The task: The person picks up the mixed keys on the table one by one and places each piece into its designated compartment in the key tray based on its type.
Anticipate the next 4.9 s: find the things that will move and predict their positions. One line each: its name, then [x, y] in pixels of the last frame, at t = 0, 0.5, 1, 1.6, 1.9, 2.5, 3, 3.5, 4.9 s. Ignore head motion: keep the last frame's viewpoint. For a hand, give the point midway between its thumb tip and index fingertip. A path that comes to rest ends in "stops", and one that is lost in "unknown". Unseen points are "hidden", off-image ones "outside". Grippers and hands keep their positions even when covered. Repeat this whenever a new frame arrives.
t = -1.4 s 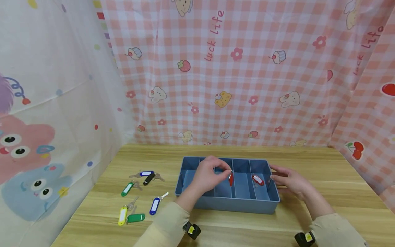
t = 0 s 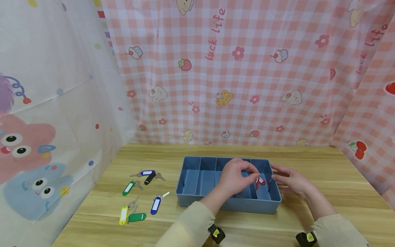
key with red tag: [257, 184] [260, 181] [259, 181] [268, 193] stops
left hand: [255, 172] [257, 170] [257, 167] [258, 169] [258, 170] [252, 173] [245, 175] [234, 175] [191, 164]

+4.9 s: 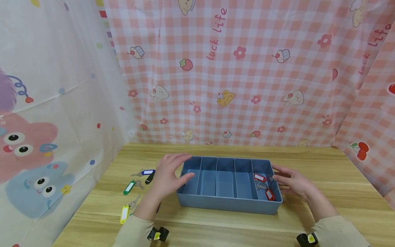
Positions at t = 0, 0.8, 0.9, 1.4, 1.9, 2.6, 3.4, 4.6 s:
left hand: [192, 164] [171, 165] [168, 166] [155, 174] [149, 180] [154, 188] [143, 204] [132, 202]

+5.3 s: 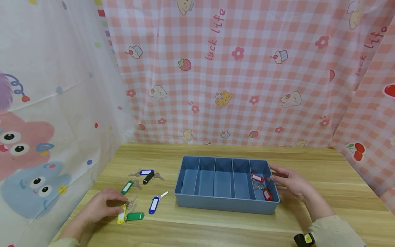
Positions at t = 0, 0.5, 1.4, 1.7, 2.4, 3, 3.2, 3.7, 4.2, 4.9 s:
keys with yellow tag: [122, 213] [122, 213] [123, 213] [124, 210] [127, 194] [135, 185] [137, 182] [147, 176] [158, 171] [173, 168]
left hand: [129, 201] [130, 201] [128, 200] [128, 197] [129, 184] [136, 175] [138, 172] [148, 166] [158, 162] [172, 158]

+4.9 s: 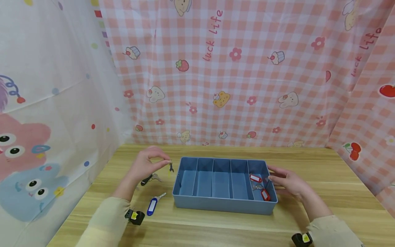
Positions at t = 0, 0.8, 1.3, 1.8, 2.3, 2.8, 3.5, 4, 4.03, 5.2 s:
keys with yellow tag: [171, 169] [192, 168] [207, 170] [221, 172] [232, 173] [240, 169] [242, 168] [241, 170] [241, 170] [237, 177]
left hand: [170, 159] [193, 157] [208, 158] [222, 160] [233, 161] [242, 158] [244, 157] [243, 159] [243, 159] [248, 163]

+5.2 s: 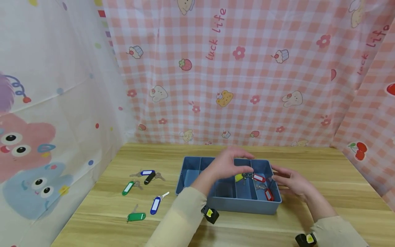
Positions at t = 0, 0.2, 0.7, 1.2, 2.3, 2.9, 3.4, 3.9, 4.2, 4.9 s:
left hand: [251, 162] [251, 164] [249, 166] [246, 170] [217, 174] [193, 172] [175, 173] [159, 177] [148, 178] [137, 190]

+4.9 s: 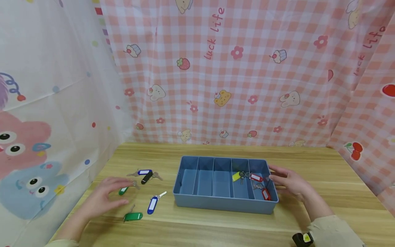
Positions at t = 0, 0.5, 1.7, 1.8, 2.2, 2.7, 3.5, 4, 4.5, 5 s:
key with green tag: [133, 216] [133, 216] [133, 216] [133, 216] [134, 216] [134, 215] [137, 213] [138, 206] [135, 200] [134, 198]
left hand: [134, 190] [134, 198] [133, 209] [133, 210] [134, 212] [134, 212] [134, 211] [134, 206] [133, 196] [134, 188]

